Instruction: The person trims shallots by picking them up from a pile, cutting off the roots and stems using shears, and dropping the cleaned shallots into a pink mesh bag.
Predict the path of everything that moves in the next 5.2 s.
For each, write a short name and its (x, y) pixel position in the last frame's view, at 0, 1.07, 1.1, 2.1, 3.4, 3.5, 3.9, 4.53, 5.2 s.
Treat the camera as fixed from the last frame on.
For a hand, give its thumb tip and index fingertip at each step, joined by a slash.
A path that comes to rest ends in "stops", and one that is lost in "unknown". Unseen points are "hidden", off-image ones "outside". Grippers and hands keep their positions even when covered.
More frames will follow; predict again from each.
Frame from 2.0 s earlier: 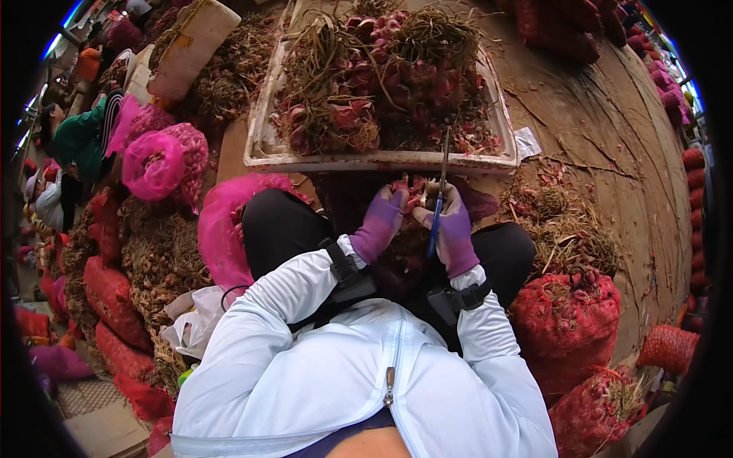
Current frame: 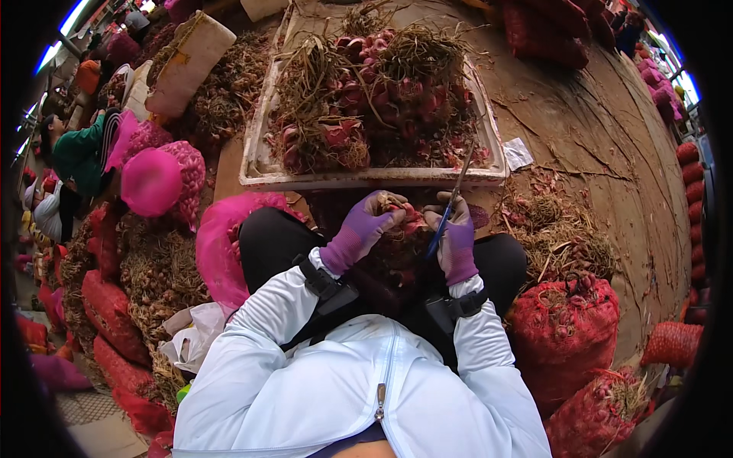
blue-handled shears: (449, 208) (437, 186) (431, 195) (417, 242) (419, 239) (420, 236) (415, 243) (442, 224) (475, 231)
bunch of red shallots: (401, 218) (385, 169) (387, 172) (396, 192) (391, 198) (396, 207) (394, 200) (413, 237) (439, 229)
left hand: (404, 212)/(406, 201) (361, 146)/(388, 159) (364, 148)/(391, 162) (375, 171)/(395, 196) (387, 187)/(409, 197) (390, 191)/(403, 207) (381, 185)/(396, 203) (416, 224)/(419, 224) (396, 211)/(401, 209)
right hand: (428, 210)/(440, 195) (407, 201)/(438, 174) (398, 222)/(428, 189) (390, 266)/(419, 232) (389, 262)/(424, 225) (391, 258)/(425, 224) (395, 260)/(417, 235) (426, 225)/(430, 216) (448, 229)/(465, 217)

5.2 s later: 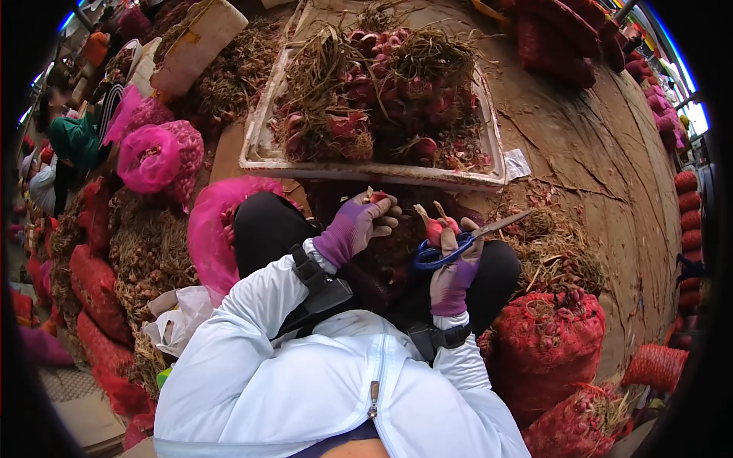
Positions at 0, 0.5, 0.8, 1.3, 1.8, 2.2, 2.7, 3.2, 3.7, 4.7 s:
blue-handled shears: (473, 235) (453, 227) (466, 227) (458, 225) (456, 227) (457, 229) (456, 226) (421, 250) (446, 240) (460, 234)
bunch of red shallots: (438, 229) (419, 226) (423, 227) (423, 228) (428, 234) (425, 231) (420, 238) (401, 223) (401, 234) (408, 245)
left hand: (396, 207)/(401, 206) (417, 235)/(422, 217) (421, 239)/(428, 220) (412, 241)/(422, 214) (403, 233)/(416, 215) (414, 248)/(416, 234) (428, 245)/(433, 223) (416, 239)/(407, 163) (416, 254)/(413, 182) (414, 251)/(416, 244)
right hand: (447, 230)/(464, 220) (427, 232)/(444, 215) (434, 231)/(451, 217) (432, 235)/(447, 218) (444, 229)/(446, 218) (439, 228)/(446, 217) (432, 238)/(447, 212) (393, 268)/(420, 237) (425, 247)/(430, 236) (435, 234)/(452, 221)

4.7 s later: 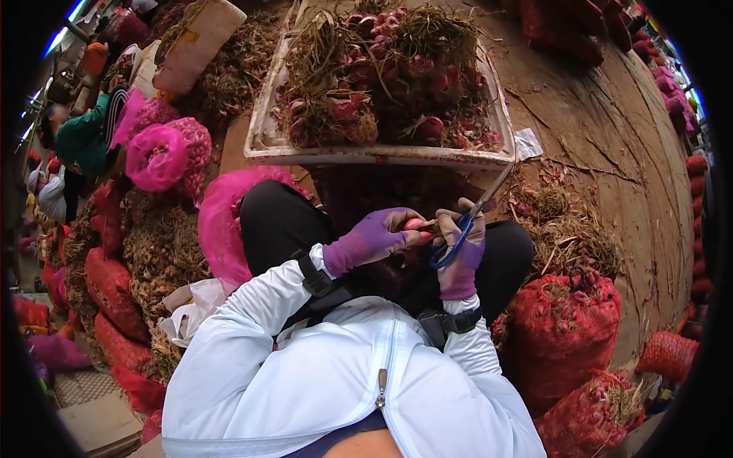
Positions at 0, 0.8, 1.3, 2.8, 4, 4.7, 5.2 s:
blue-handled shears: (471, 214) (425, 226) (446, 205) (406, 225) (418, 224) (429, 227) (408, 228)
bunch of red shallots: (417, 228) (400, 196) (418, 203) (389, 190) (388, 189) (384, 190) (380, 196)
left hand: (424, 234)/(426, 226) (400, 205)/(402, 185) (402, 198)/(423, 207) (373, 166)/(404, 180) (370, 169)/(401, 178) (356, 163)/(391, 169) (356, 169)/(382, 166)
right hand: (445, 216)/(461, 202) (406, 244)/(430, 219) (420, 220)/(437, 200) (382, 254)/(408, 216) (392, 247)/(418, 221) (396, 237)/(418, 223) (380, 249)/(408, 225)

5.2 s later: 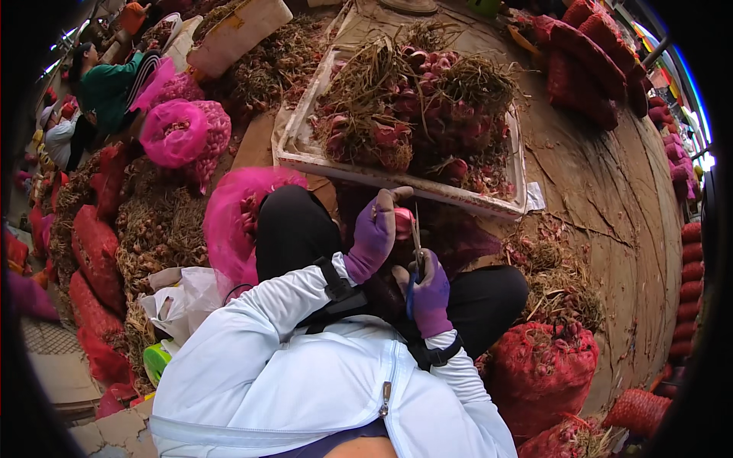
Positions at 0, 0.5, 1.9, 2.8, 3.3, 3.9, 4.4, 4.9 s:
blue-handled shears: (418, 256) (430, 255) (458, 246) (470, 239) (448, 243) (456, 246) (466, 245) (456, 175)
bunch of red shallots: (402, 222) (402, 217) (417, 240) (429, 247) (427, 246) (428, 250) (434, 248) (297, 161)
left hand: (386, 193)/(408, 195) (397, 192)/(427, 205) (408, 216)/(428, 236) (434, 252)/(444, 225) (419, 247)/(433, 232) (419, 258)/(438, 235) (429, 259)/(436, 238) (277, 164)/(303, 145)
right hand: (390, 272)/(418, 254) (399, 273)/(431, 245) (426, 246)/(443, 234) (454, 245)/(453, 231) (423, 252)/(440, 235) (429, 253)/(442, 240) (445, 249)/(459, 235) (454, 181)/(459, 165)

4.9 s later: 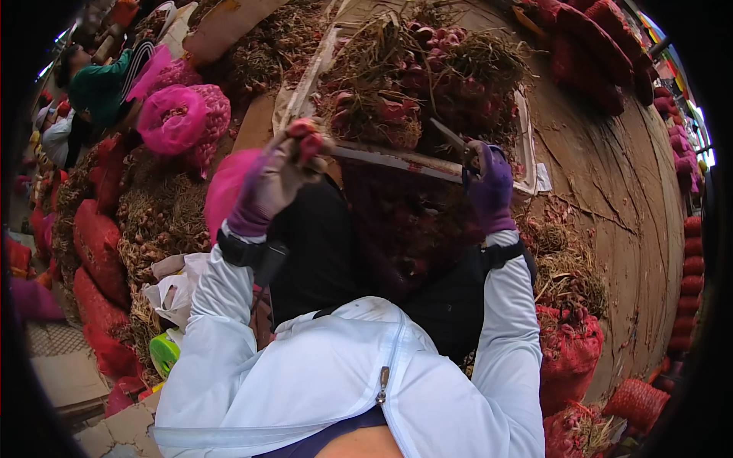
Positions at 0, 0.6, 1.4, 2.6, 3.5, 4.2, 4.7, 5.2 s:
blue-handled shears: (470, 155) (508, 136) (487, 216) (469, 214) (494, 236) (477, 227) (474, 224) (493, 236)
shallot cluster with roots and dry stems: (454, 147) (481, 138) (457, 217) (445, 219) (444, 222) (449, 232) (437, 215) (438, 218)
left hand: (283, 142)/(311, 122) (267, 137)/(267, 123) (447, 228)/(462, 205) (446, 227)/(450, 215) (433, 211)/(443, 204) (444, 240)/(455, 216) (435, 207)/(442, 203) (427, 230)/(449, 196)
right hand: (467, 161)/(472, 144) (490, 142)/(502, 126) (469, 218)/(480, 207) (455, 222)/(468, 206) (475, 226)/(486, 216) (458, 228)/(471, 212) (453, 230)/(470, 216) (471, 228)/(487, 221)

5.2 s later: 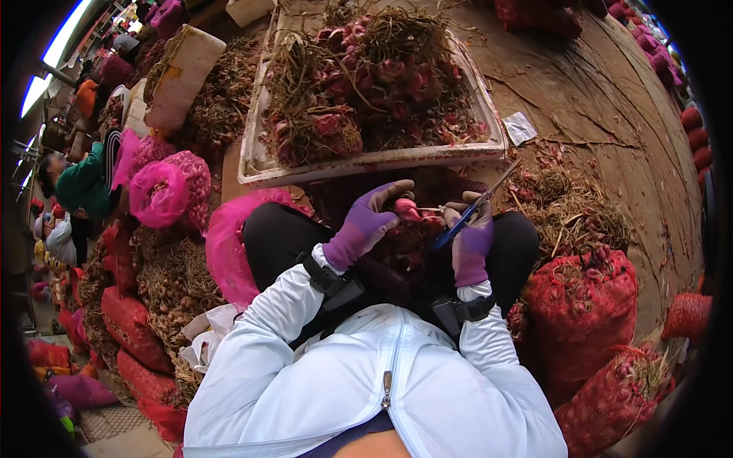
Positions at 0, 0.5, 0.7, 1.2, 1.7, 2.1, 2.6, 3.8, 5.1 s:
blue-handled shears: (473, 207) (426, 243) (418, 246) (463, 217) (460, 206) (454, 215) (464, 206) (430, 229) (452, 204)
shallot cluster with roots and dry stems: (407, 210) (388, 180) (387, 179) (407, 218) (414, 220) (411, 211) (415, 221) (392, 205) (413, 219)
left hand: (400, 225)/(412, 184) (377, 182)/(381, 134) (380, 178)/(381, 131) (395, 214)/(417, 168) (413, 214)/(415, 194) (411, 209)/(423, 219) (413, 233)/(418, 194) (394, 224)/(393, 162) (410, 205)/(424, 211)
right hand: (446, 208)/(462, 194) (419, 260)/(410, 248) (408, 261)/(401, 251) (433, 222)/(445, 208) (435, 216)/(449, 196) (424, 230)/(439, 200) (431, 223)/(447, 195) (410, 245)/(428, 226) (425, 219)/(436, 199)

